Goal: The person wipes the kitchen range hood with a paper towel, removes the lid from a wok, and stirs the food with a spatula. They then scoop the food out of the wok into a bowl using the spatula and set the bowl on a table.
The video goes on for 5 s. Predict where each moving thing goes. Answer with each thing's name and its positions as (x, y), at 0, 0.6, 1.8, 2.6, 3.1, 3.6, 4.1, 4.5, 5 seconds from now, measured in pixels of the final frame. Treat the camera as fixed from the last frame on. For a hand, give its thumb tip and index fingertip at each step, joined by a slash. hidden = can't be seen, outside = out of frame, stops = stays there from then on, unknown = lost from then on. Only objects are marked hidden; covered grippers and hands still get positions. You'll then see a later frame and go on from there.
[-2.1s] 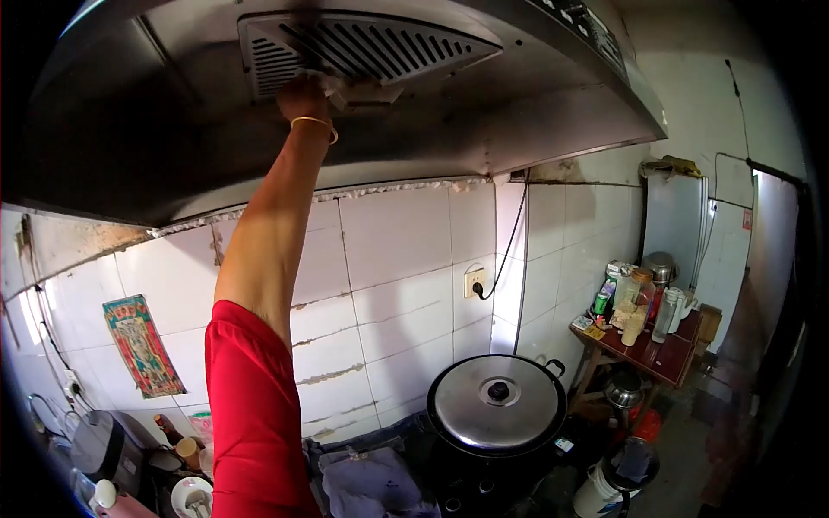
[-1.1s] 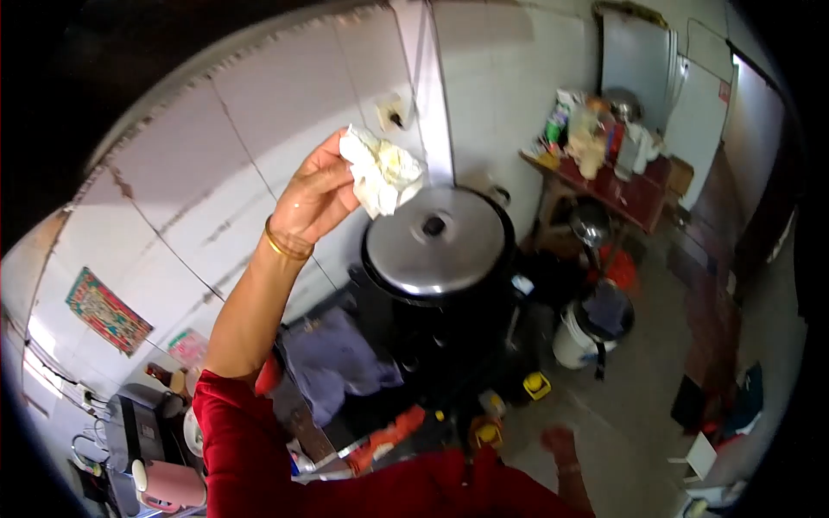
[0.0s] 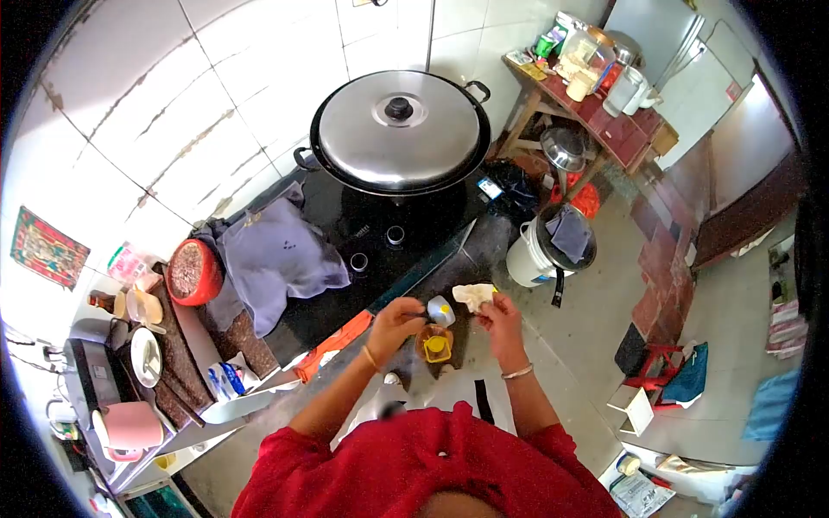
crumpled white paper towel: (474, 295) (461, 207) stops
round steel wok lid: (399, 128) (399, 128) (379, 86) (317, 187) (290, 436) outside outside outside outside
left hand: (419, 322)/(418, 309) (392, 313)/(391, 310) (365, 52)/(349, 67) (313, 196)/(331, 191) (293, 448)/(300, 442) outside outside outside outside
right hand: (485, 304)/(485, 296) (471, 211)/(473, 203) (566, 340)/(564, 343) (567, 342)/(573, 344) (534, 363)/(537, 366) (474, 355)/(480, 356) (433, 456)/(438, 456) outside/(415, 515) outside

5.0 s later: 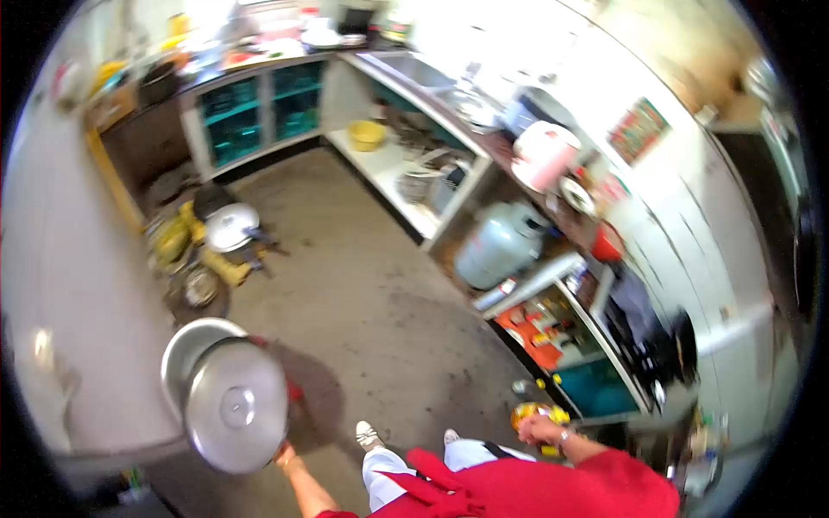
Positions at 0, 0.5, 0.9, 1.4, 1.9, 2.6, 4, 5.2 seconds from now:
round steel wok lid: (237, 405) (227, 381) (246, 347) hidden hidden hidden hidden hidden
metal spatula with dark handle: (580, 216) (580, 216) (580, 216) (580, 216) (580, 216) (573, 213) (702, 320) (708, 376)
left hand: (268, 441)/(269, 435) (261, 435)/(259, 430) (330, 414)/(330, 413) (430, 372)/(429, 374) (515, 300)/(514, 303) (563, 231)/(555, 223) (688, 341)/(686, 340) (518, 331)/(514, 335)
right hand: (519, 429)/(517, 430) (522, 441)/(520, 443) (541, 441)/(538, 442) (595, 416)/(592, 418) (644, 367)/(648, 369) (645, 362)/(646, 365) (671, 362)/(680, 356) (715, 379)/(711, 383)

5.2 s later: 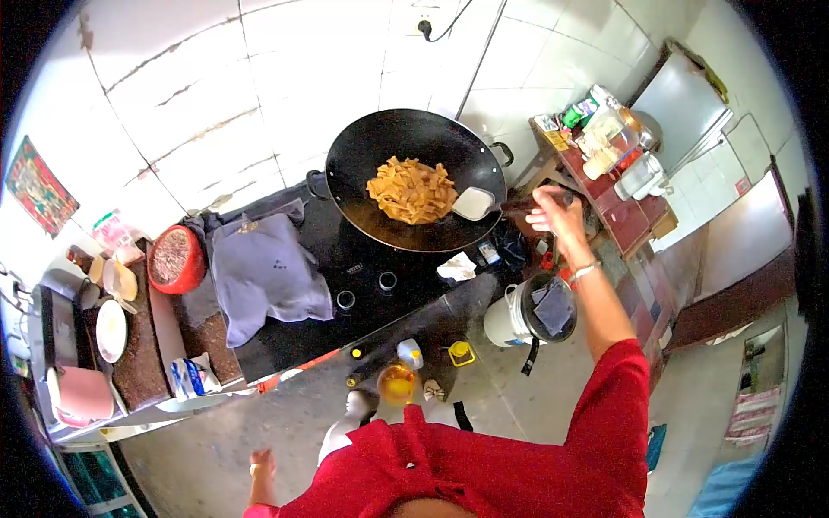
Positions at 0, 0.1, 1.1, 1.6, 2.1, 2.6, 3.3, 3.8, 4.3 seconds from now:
metal spatula with dark handle: (512, 202) (517, 198) (485, 172) (465, 175) (459, 149) (431, 150) (506, 199) (446, 181) (517, 175)
left hand: (264, 448)/(268, 452) (266, 467)/(269, 471) (326, 465)/(328, 466) (329, 463)/(329, 464) (339, 475)/(342, 477) (345, 472)/(348, 475) (333, 472)/(332, 474) (332, 470)/(331, 472) (329, 463)/(333, 466)
right hand: (537, 192)/(537, 192) (546, 180)/(546, 182) (501, 169)/(498, 168) (479, 185)/(477, 178) (489, 143)/(484, 140) (453, 154)/(445, 145) (526, 146)/(527, 160) (467, 174)/(465, 177) (528, 156)/(528, 164)

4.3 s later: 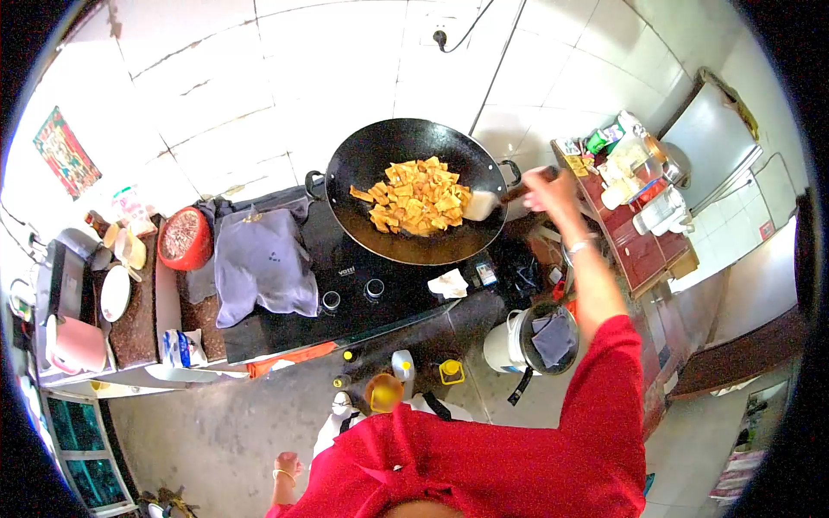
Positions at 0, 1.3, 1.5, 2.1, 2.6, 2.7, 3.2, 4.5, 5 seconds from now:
metal spatula with dark handle: (512, 194) (477, 186) (493, 190) (484, 191) (477, 191) (478, 192) (482, 182) (444, 232) (445, 232)
right hand: (523, 174)/(525, 183) (494, 208)/(491, 195) (509, 209)/(508, 197) (500, 202)/(500, 193) (504, 196)/(503, 191) (507, 195)/(506, 191) (504, 212)/(505, 198) (481, 252)/(479, 239) (484, 246)/(481, 236)

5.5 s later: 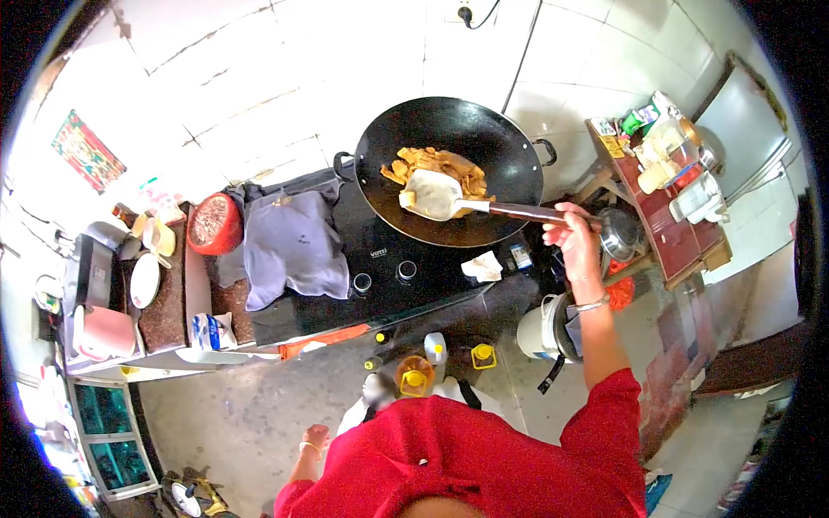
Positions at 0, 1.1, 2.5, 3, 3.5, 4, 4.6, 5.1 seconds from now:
metal spatula with dark handle: (495, 207) (599, 386) (570, 347) (533, 343) (509, 355) (498, 216) (457, 166) (482, 157)
left hand: (325, 427)/(328, 430) (327, 422)/(327, 422) (334, 439)/(335, 440) (334, 449)/(335, 449) (335, 452)/(338, 452) (330, 444)/(331, 448) (319, 442)/(320, 446) (291, 419)/(296, 424)
right hand: (571, 213)/(561, 207) (761, 215)/(739, 227) (703, 213)/(685, 223) (664, 232)/(649, 247) (642, 237)/(627, 252) (629, 200)/(617, 193) (492, 158)/(490, 156) (507, 179)/(506, 168)

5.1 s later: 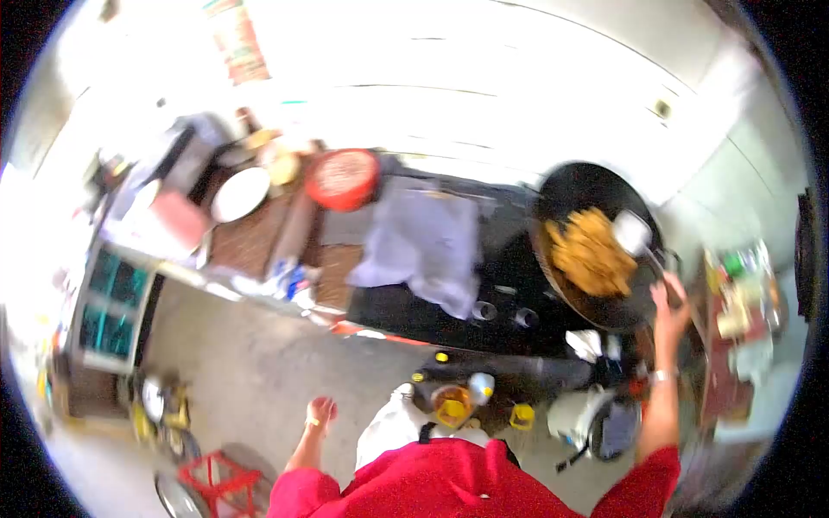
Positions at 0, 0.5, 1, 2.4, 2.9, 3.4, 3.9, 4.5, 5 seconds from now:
metal spatula with dark handle: (652, 258) (594, 288) (601, 299) (610, 298) (694, 305) (639, 293) (659, 300) (686, 295) (690, 293)
white bowl with floral print: (241, 194) (241, 194) (241, 198) (408, 303) (444, 303) (474, 293) (549, 272) (606, 248) (596, 253)
golden-brown food pieces: (591, 253) (581, 250) (590, 249) (614, 261) (626, 267) (625, 263) (643, 277) (683, 288) (596, 254)
left hand: (330, 398)/(332, 405) (245, 250)/(247, 250) (244, 213)/(244, 208) (384, 346)/(377, 319) (413, 341)/(407, 310) (441, 337)/(437, 304) (513, 296)/(514, 268) (583, 267)/(590, 248) (569, 268)/(575, 244)
right hand: (662, 287)/(663, 277) (589, 343)/(589, 318) (569, 399)/(573, 385) (582, 346)/(588, 339) (721, 281)/(714, 299) (666, 305)/(658, 303) (687, 320)/(679, 316) (730, 313)/(720, 305) (692, 342)/(698, 326)

